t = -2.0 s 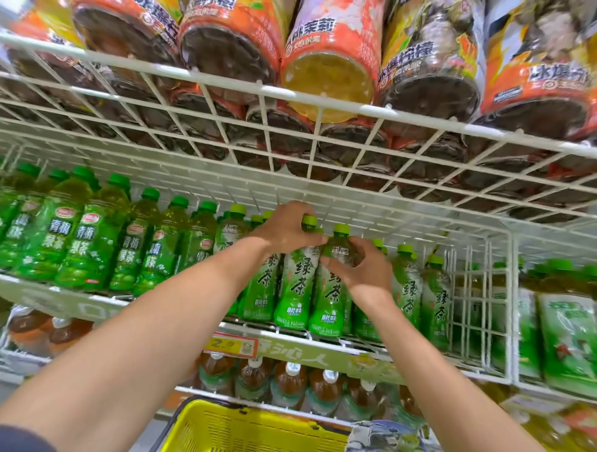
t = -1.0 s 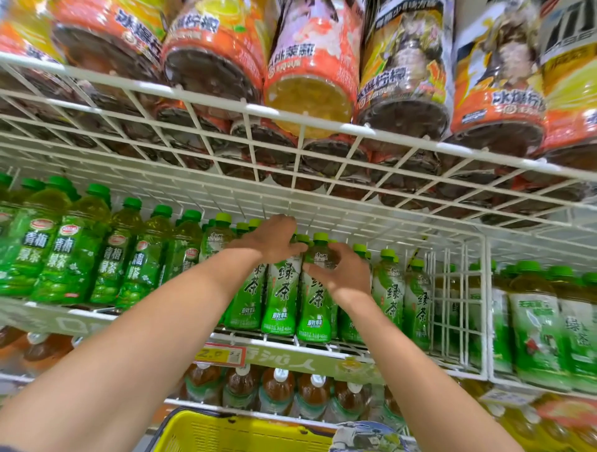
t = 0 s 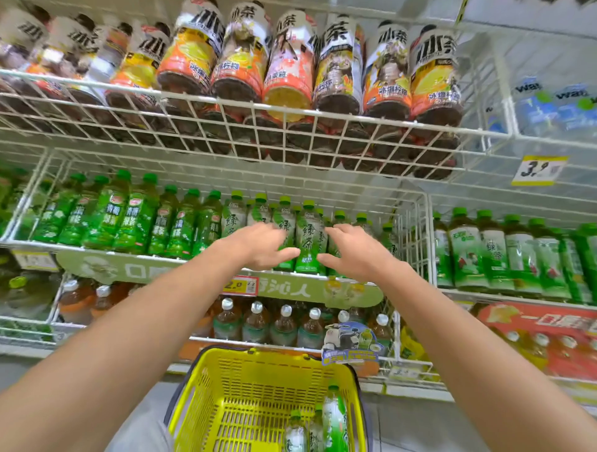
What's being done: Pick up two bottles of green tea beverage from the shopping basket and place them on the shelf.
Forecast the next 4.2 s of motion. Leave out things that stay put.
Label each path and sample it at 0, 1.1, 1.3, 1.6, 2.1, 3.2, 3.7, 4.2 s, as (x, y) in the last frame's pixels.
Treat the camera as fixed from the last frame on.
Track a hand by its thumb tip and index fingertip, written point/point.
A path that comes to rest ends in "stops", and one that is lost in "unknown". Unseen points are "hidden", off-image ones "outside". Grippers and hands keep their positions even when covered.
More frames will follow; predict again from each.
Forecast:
green tea bottle: (295, 436) (295, 436) (295, 436) (295, 436) (295, 436) (194, 432) (195, 437) (204, 392)
green tea bottle: (335, 421) (335, 421) (335, 421) (335, 421) (335, 421) (265, 440) (274, 449) (258, 392)
left hand: (298, 250)/(275, 242) (264, 295)/(247, 287) (267, 306)/(253, 294) (258, 310)/(246, 295) (224, 376)/(211, 367) (210, 423)/(199, 420) (212, 432)/(201, 416) (223, 386)/(212, 372)
right hand: (318, 254)/(328, 226) (279, 289)/(289, 263) (277, 295)/(287, 269) (268, 310)/(281, 286) (248, 376)/(261, 356) (265, 435)/(280, 421) (267, 441)/(288, 426) (252, 392)/(272, 367)

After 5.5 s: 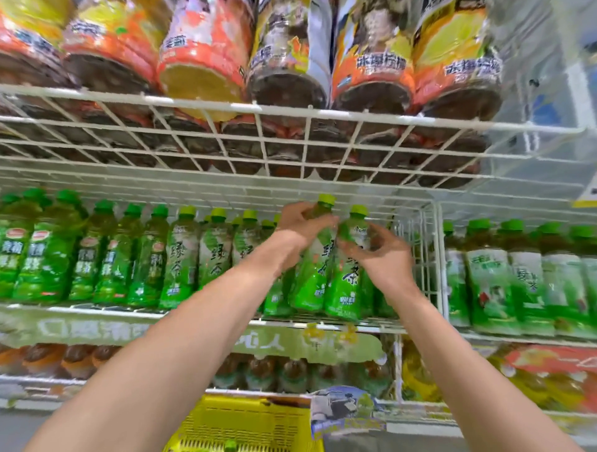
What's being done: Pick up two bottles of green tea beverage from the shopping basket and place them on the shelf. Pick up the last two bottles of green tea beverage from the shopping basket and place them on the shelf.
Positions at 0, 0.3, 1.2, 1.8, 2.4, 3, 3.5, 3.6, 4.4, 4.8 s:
green tea bottle: (314, 256) (315, 265) (311, 272) stops
green tea bottle: (350, 266) (348, 266) (343, 269) (378, 264) (381, 274) (380, 279) stops
left hand: (338, 221)/(331, 216) (327, 227)/(317, 208) (326, 238)/(317, 216) (324, 238)/(314, 219) (325, 240)/(316, 218) (327, 247)/(316, 228) (150, 290)/(140, 261) (97, 301)/(86, 271) outside outside
right hand: (339, 244)/(355, 229) (334, 253)/(355, 228) (332, 249)/(356, 231) (366, 248)/(387, 228) (369, 259)/(388, 238) (348, 243)/(361, 226) (191, 274)/(216, 241) (139, 287)/(167, 250) outside/(231, 450) outside

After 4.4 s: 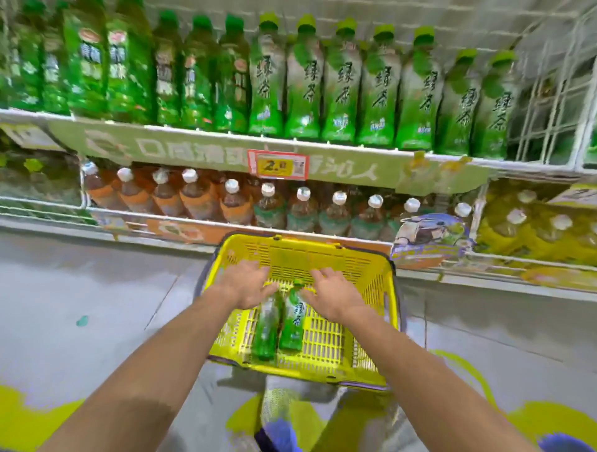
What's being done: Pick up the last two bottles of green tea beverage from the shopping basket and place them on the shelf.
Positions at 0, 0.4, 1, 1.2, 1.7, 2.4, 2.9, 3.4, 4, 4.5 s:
green tea bottle: (268, 324) (267, 312) (266, 313) (272, 311) (300, 269) (576, 42) outside (590, 12) (547, 32) (523, 40)
green tea bottle: (293, 317) (288, 308) (288, 319) (292, 316) (332, 272) outside outside outside (588, 37) (571, 36)
left hand: (276, 284)/(264, 272) (276, 299)/(263, 294) (285, 311)/(272, 296) (284, 310)/(275, 294) (302, 260)/(295, 233) (471, 67)/(435, 21) (561, 28)/(516, 3) (510, 59)/(498, 9) (495, 64)/(492, 28) (479, 70)/(468, 42)
right hand: (302, 289)/(315, 275) (294, 299)/(308, 289) (286, 316)/(300, 309) (291, 315)/(308, 304) (318, 265)/(335, 239) (496, 83)/(533, 19) (560, 45)/outside (511, 68)/(528, 45) (496, 74)/(508, 62) (494, 76)/(502, 62)

